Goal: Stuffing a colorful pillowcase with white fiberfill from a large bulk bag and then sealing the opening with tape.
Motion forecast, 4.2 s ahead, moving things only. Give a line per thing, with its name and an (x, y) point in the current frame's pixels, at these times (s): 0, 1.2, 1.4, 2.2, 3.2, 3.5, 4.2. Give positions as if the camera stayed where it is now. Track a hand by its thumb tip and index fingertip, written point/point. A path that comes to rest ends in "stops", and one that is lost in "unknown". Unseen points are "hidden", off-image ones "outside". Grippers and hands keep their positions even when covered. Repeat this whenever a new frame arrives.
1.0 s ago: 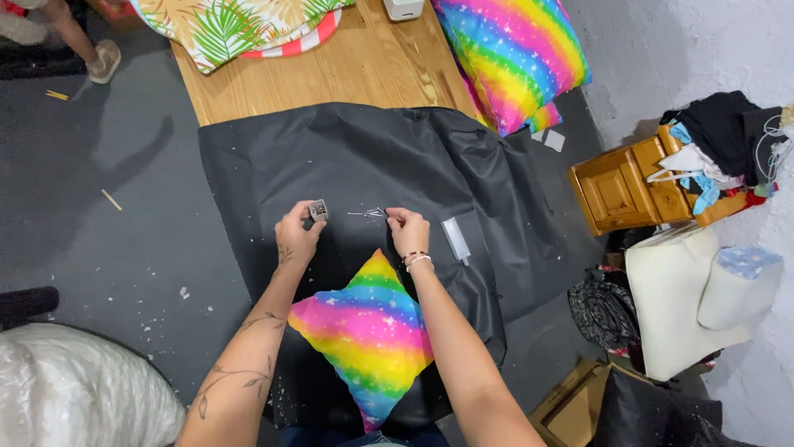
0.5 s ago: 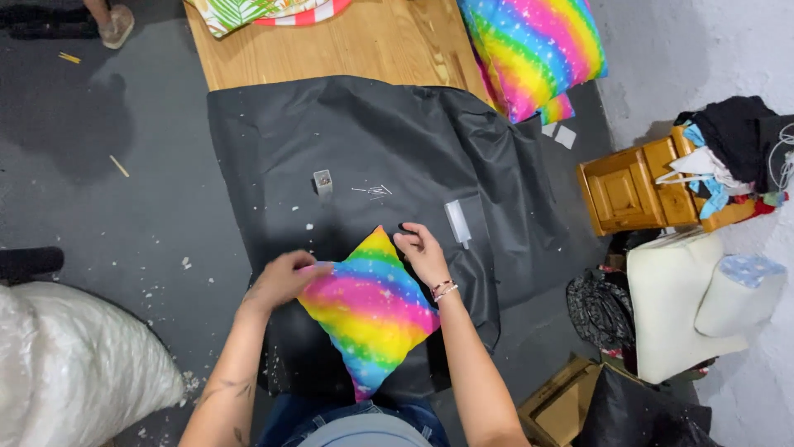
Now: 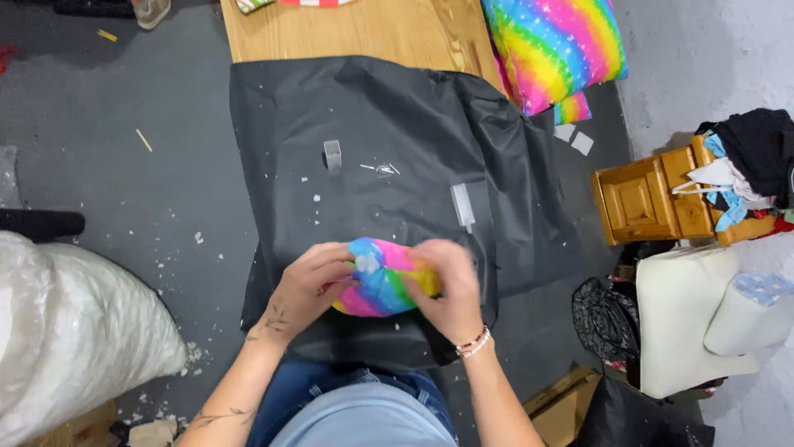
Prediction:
small rainbow pillow: (382, 278) (372, 298) (373, 300) (372, 301) (379, 298) stops
left hand: (352, 274)/(354, 270) (366, 312)/(351, 304) (367, 326)/(363, 306) (369, 340)/(366, 336) (368, 287)/(369, 290) (365, 282)/(375, 276) (361, 269)/(359, 240)
right hand: (404, 273)/(409, 251) (381, 316)/(390, 291) (381, 319)/(389, 293) (389, 323)/(394, 317) (390, 317)/(397, 297) (393, 295)/(399, 278) (382, 274)/(380, 270)

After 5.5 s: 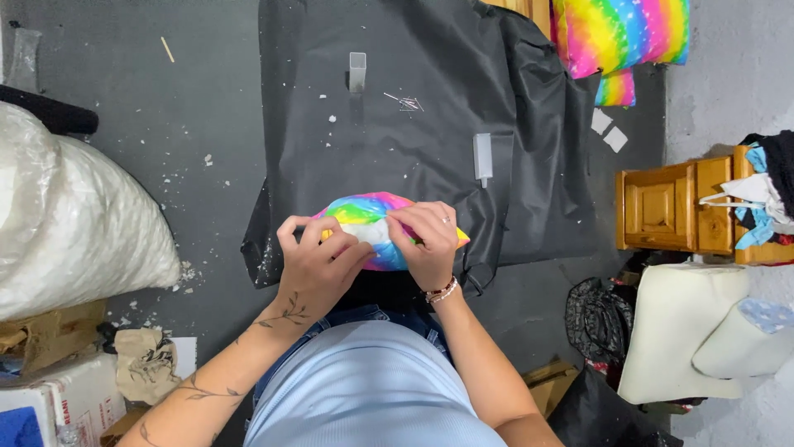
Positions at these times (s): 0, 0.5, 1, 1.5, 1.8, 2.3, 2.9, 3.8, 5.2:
small rainbow pillow: (372, 230) (377, 235) (367, 228) (358, 224) (356, 224) (355, 220) (357, 217) (359, 218) (365, 180)
left hand: (369, 246)/(368, 245) (373, 242)/(368, 241) (345, 215)/(347, 218) (343, 204)/(342, 210) (346, 206)/(341, 214) (338, 196)/(334, 202) (346, 198)/(340, 205) (352, 205)/(337, 191) (349, 161)/(347, 165)
right hand: (388, 211)/(388, 209) (381, 216)/(381, 217) (373, 231)/(378, 213) (377, 212)/(377, 210) (378, 207)/(380, 209) (371, 214)/(385, 203) (380, 205)/(380, 212) (387, 205)/(362, 205) (404, 139)/(404, 134)

